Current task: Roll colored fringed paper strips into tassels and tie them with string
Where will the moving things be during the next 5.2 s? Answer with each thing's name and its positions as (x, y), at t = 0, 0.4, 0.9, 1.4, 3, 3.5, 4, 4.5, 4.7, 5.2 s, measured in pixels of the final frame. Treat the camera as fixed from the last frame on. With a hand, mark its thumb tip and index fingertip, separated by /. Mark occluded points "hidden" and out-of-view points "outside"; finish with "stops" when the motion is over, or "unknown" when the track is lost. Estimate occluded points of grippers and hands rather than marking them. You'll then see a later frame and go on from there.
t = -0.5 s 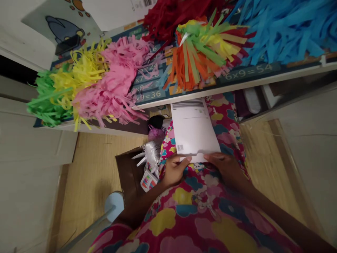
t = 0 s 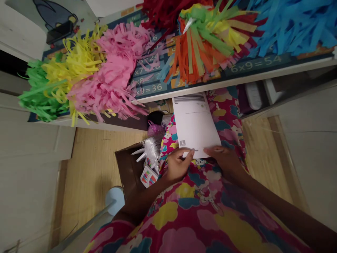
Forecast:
white packaging pouch with tassel picture: (195, 126) (194, 122) (193, 122) (188, 124) (190, 127) (181, 130) (174, 152) (214, 132) (212, 133) (219, 126)
left hand: (192, 151)/(192, 154) (194, 149)/(183, 136) (195, 146)/(186, 140) (194, 145)/(187, 142) (191, 155)/(186, 149) (178, 153)/(180, 156) (155, 145)/(158, 143) (207, 109)/(203, 96) (203, 108)/(205, 96) (203, 129)/(197, 116)
right hand: (204, 149)/(209, 158) (204, 142)/(208, 150) (203, 141)/(217, 129) (202, 142)/(212, 130) (209, 148)/(208, 151) (192, 155)/(197, 163) (163, 124)/(178, 133) (268, 83)/(250, 86) (271, 82)/(255, 85) (288, 82)/(256, 78)

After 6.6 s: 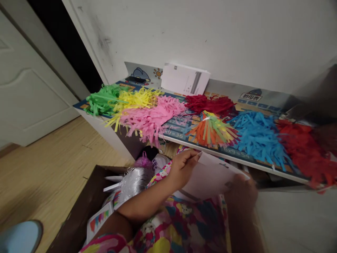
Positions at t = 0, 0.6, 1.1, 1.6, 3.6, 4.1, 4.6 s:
white packaging pouch with tassel picture: (209, 177) (204, 179) (204, 177) (206, 179) hidden hidden (222, 195)
tan cardboard sheet: (249, 109) (249, 109) (249, 109) (249, 109) hidden (283, 89) (328, 91)
left hand: (201, 154)/(203, 161) (189, 150)/(194, 156) (187, 152)/(190, 153) (190, 155)/(186, 155) unknown
right hand: (233, 171)/(230, 175) (226, 169)/(218, 167) (228, 166)/(214, 166) (232, 167)/(216, 172) unknown

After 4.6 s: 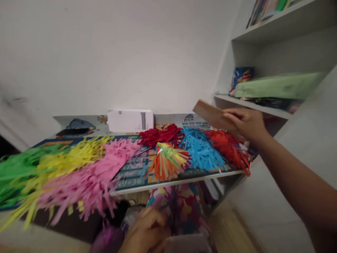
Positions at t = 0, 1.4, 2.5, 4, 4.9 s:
white packaging pouch with tassel picture: (187, 244) outside outside (162, 249) (167, 221)
tan cardboard sheet: (215, 116) (167, 224) (152, 245) hidden (161, 196)
left hand: (167, 243)/(171, 248) outside outside (136, 249)/outside (146, 232)/(147, 238)
right hand: (224, 117)/(221, 116) (169, 198)/(167, 188) (152, 227)/(151, 228) unknown

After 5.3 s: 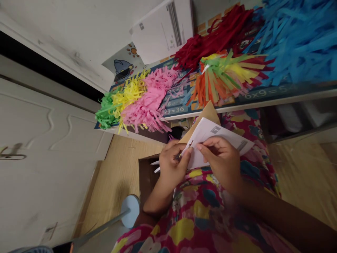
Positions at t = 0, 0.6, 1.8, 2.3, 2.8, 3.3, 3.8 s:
white packaging pouch with tassel picture: (213, 142) (210, 147) (208, 166) (203, 160) (212, 196) (171, 92) (150, 80)
tan cardboard sheet: (204, 119) (214, 121) (230, 158) outside outside stops
left hand: (190, 148)/(192, 151) (192, 151)/(193, 154) (183, 163)/(176, 161) (177, 161)/(175, 159) (149, 186)/(160, 182) (148, 117)/(134, 98) (165, 115)/(165, 101)
right hand: (198, 144)/(205, 146) (220, 138)/(231, 129) (245, 148)/(231, 139) unknown

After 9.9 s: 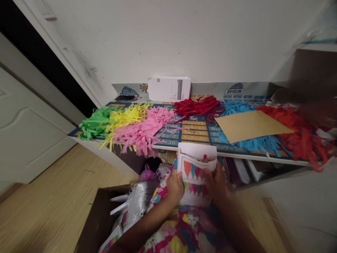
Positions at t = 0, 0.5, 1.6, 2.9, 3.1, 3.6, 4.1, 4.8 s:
white packaging pouch with tassel picture: (196, 174) (193, 180) (197, 182) (196, 183) (199, 184) (199, 184) (202, 190) (196, 182)
left hand: (180, 172)/(180, 178) (181, 168)/(180, 163) (185, 173)/(184, 171) (186, 173)/(186, 172) (189, 175)/(187, 177) (191, 177)/(189, 176) (195, 183)/(190, 180) (185, 176)/(182, 173)
right hand: (207, 167)/(207, 161) (210, 167)/(207, 167) (224, 165)/(219, 165) (222, 166)/(218, 163) (218, 163)/(220, 166) (220, 167)/(221, 172) (196, 178)/(205, 192) (216, 181)/(218, 172)

